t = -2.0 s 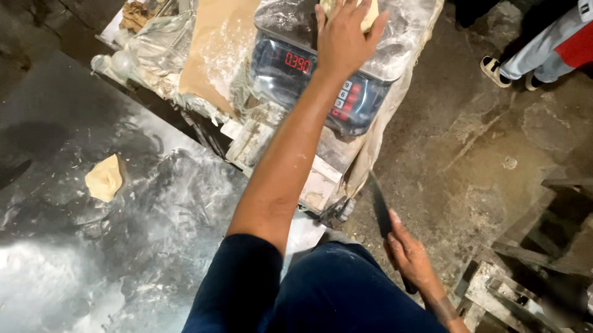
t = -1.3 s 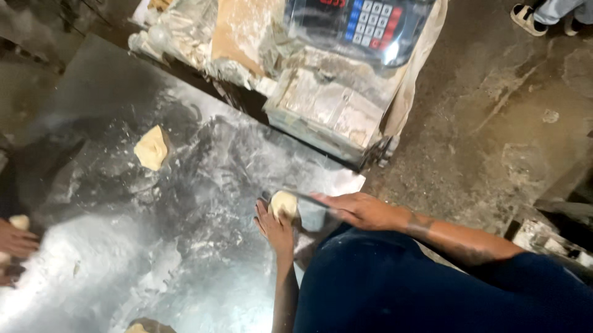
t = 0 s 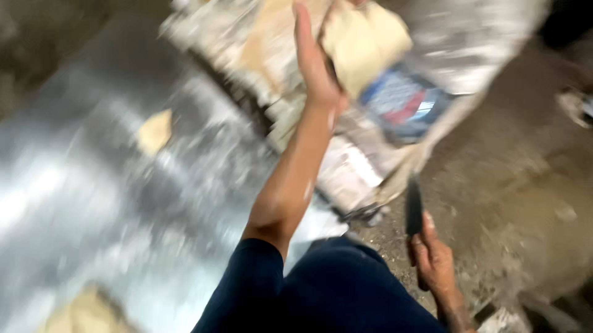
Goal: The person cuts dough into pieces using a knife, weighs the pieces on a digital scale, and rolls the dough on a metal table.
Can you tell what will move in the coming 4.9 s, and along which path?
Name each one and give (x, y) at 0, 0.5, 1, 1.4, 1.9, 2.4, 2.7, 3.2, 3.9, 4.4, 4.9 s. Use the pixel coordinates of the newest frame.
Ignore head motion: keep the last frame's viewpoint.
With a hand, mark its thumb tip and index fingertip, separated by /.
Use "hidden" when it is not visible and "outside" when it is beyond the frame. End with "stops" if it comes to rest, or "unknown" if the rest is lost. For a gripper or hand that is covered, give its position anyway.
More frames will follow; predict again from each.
kitchen knife: (414, 213) (327, 222) (366, 211) (392, 175) (300, 186) (281, 226) (252, 257) (254, 285) (89, 299) outside outside
large dough slab: (83, 316) (83, 316) (83, 316) (83, 316) (83, 316) (83, 316) (83, 316) outside outside outside outside
dough lump: (363, 44) (44, 195) stops
dough lump: hidden (250, 227) (274, 122) (373, 9) hidden hidden hidden hidden hidden hidden hidden
left hand: (375, 21)/outside (200, 203)/(167, 190) (292, 139)/(263, 110) (359, 93)/(347, 60) (160, 248)/(141, 257) (246, 220)/(234, 202) (194, 281)/(182, 272) (112, 325)/(83, 328) (119, 320)/(105, 314) (95, 324)/(81, 323) (170, 295)/(152, 274)
right hand: (416, 239)/(426, 211) (339, 242)/(333, 215) (370, 240)/(381, 211) (388, 205)/(401, 172) (313, 210)/(303, 184) (296, 256)/(290, 225) (262, 276)/(256, 254) (265, 307)/(266, 302) (109, 310)/(100, 298) outside outside

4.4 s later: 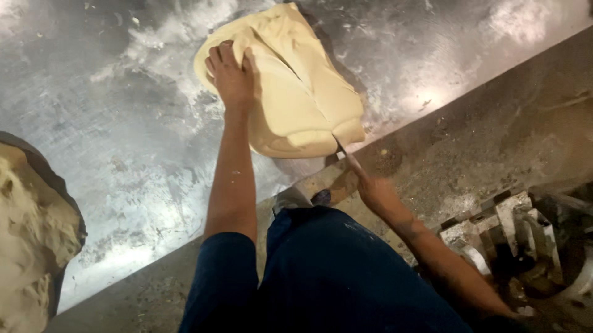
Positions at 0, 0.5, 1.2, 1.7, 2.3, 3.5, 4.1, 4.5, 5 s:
kitchen knife: (347, 154) (398, 222) (262, 32) (345, 155) (321, 152) outside (341, 66) (224, 55) (286, 100)
large dough slab: (283, 83) (296, 99) (298, 105) (276, 113) (229, 139) (212, 115) (249, 71) (252, 85) (246, 64)
long dough strip: hidden hidden hidden (320, 81) (278, 122) outside outside stops
left hand: (248, 55)/(233, 43) (361, 74)/(348, 42) (276, 109)/(267, 88) (224, 126)/(213, 116) (250, 108)/(242, 54) (313, 81)/(294, 51) (270, 46)/(242, 13) (233, 76)/(204, 56) (206, 53)/(182, 41)
right hand: (359, 175)/(350, 146) (399, 244)/(405, 220) (282, 68)/(267, 39) (352, 175)/(346, 154) (298, 174)/(310, 175) outside (352, 86)/(343, 89) (257, 81)/(239, 57) (307, 127)/(297, 104)

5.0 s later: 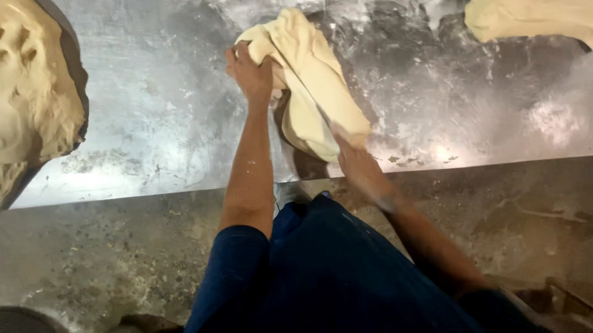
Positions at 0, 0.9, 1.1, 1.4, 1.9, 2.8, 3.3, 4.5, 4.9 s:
kitchen knife: (328, 125) (358, 136) (314, 105) (253, 45) (340, 166) (364, 138) (412, 154) (445, 138) (459, 181)
large dough slab: (304, 83) (315, 80) (305, 92) (298, 94) (251, 117) (278, 155) stops
long dough strip: hidden hidden hidden hidden (321, 87) (316, 115) (357, 155) outside outside
small dough piece: hidden hidden hidden hidden hidden hidden hidden (394, 136) (325, 80)
left hand: (266, 60)/(249, 43) (293, 90)/(253, 55) (283, 94)/(262, 67) (266, 104)/(255, 86) (203, 122)/(181, 112) (285, 95)/(274, 48) (344, 148)/(350, 116) (414, 141)/(421, 130) (370, 74)/(357, 72)
right hand: (341, 156)/(337, 132) (378, 191)/(377, 162) (334, 138)/(324, 106) (277, 83)/(262, 53) (351, 209)/(345, 182) (328, 160)/(345, 152) (395, 196)/(396, 173) (447, 161)/(449, 139) (470, 209)/(474, 183)

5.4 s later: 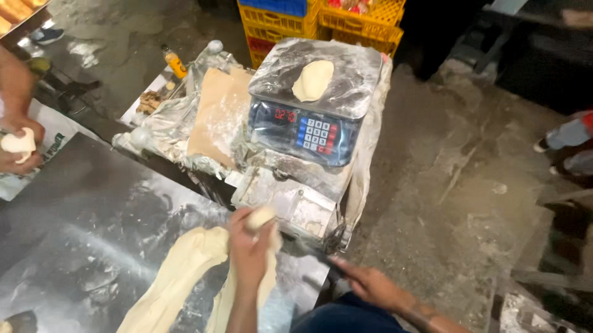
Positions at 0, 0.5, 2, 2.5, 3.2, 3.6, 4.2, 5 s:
kitchen knife: (320, 256) (410, 200) (301, 266) (365, 218) (386, 230) (233, 293) (296, 207) (319, 78)
small dough piece: (259, 219) (374, 68) (374, 68) (374, 68) (374, 68) hidden hidden hidden
small dough piece: hidden hidden outside (312, 85) hidden hidden hidden hidden
left hand: (268, 220)/(252, 206) (393, 123)/(384, 96) outside (318, 99)/(305, 74) (237, 224)/(235, 217) (225, 321)/(217, 320) (239, 245)/(227, 241) (316, 90)/(313, 82)
right hand: (351, 283)/(336, 258) (414, 219)/(413, 200) (330, 279)/(307, 272) (395, 250)/(386, 228) (397, 255)/(393, 229) (273, 299)/(246, 280) (324, 242)/(305, 213) (332, 81)/(319, 62)

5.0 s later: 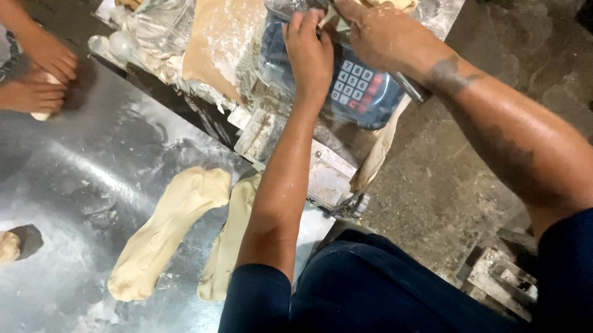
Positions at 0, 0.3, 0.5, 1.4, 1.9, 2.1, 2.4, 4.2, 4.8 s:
kitchen knife: (338, 20) (359, 36) (429, 100) (407, 87) (341, 5) (374, 21) (479, 86) (308, 171) (222, 259)
left hand: (327, 30)/(324, 18) (238, 18)/(224, 26) (233, 217)/(223, 212) (359, 30)/(351, 21) (336, 20)/(335, 17) (271, 16)/(254, 15) (246, 232)/(241, 232) (151, 218)/(87, 229) (243, 269)/(220, 269)
right hand: (356, 27)/outside (390, 54)/(377, 31) (453, 125)/(445, 65) (432, 135)/(424, 87) (381, 28)/(357, 0) (404, 37)/(382, 10) (498, 122)/(500, 62) (327, 191)/(309, 166) (249, 258)/(231, 252)

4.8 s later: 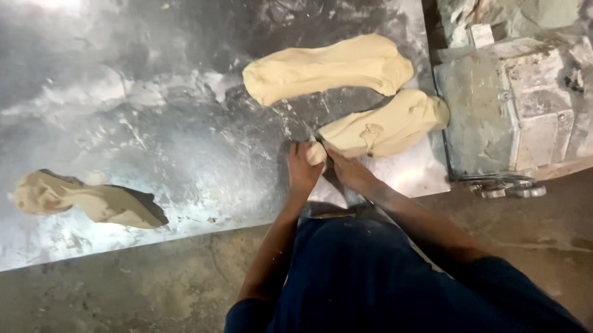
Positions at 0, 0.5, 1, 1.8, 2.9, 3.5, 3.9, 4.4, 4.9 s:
kitchen knife: (320, 141) (482, 192) (545, 248) (349, 133) outside (402, 134) (348, 120) (485, 193) (543, 242)
long dough strip: (385, 125) (385, 125) (385, 125) (385, 125) (385, 125) (403, 110) (414, 117) stops
dough lump: (316, 154) (405, 107) outside hidden outside outside outside outside outside
dough lump: hidden hidden hidden hidden hidden hidden (347, 138) (416, 98) outside
left hand: (320, 163)/(309, 145) (450, 114)/(428, 74) outside (318, 130)/(316, 127) outside (355, 152)/(340, 118) (351, 150)/(344, 132) (431, 123)/(409, 79) outside
right hand: (338, 161)/(329, 143) (480, 228)/(494, 203) (530, 276)/(554, 259) (359, 164)/(354, 136) (574, 270)/outside (422, 167)/(418, 137) (366, 144)/(358, 125) (485, 229)/(494, 203) (530, 273)/(556, 254)

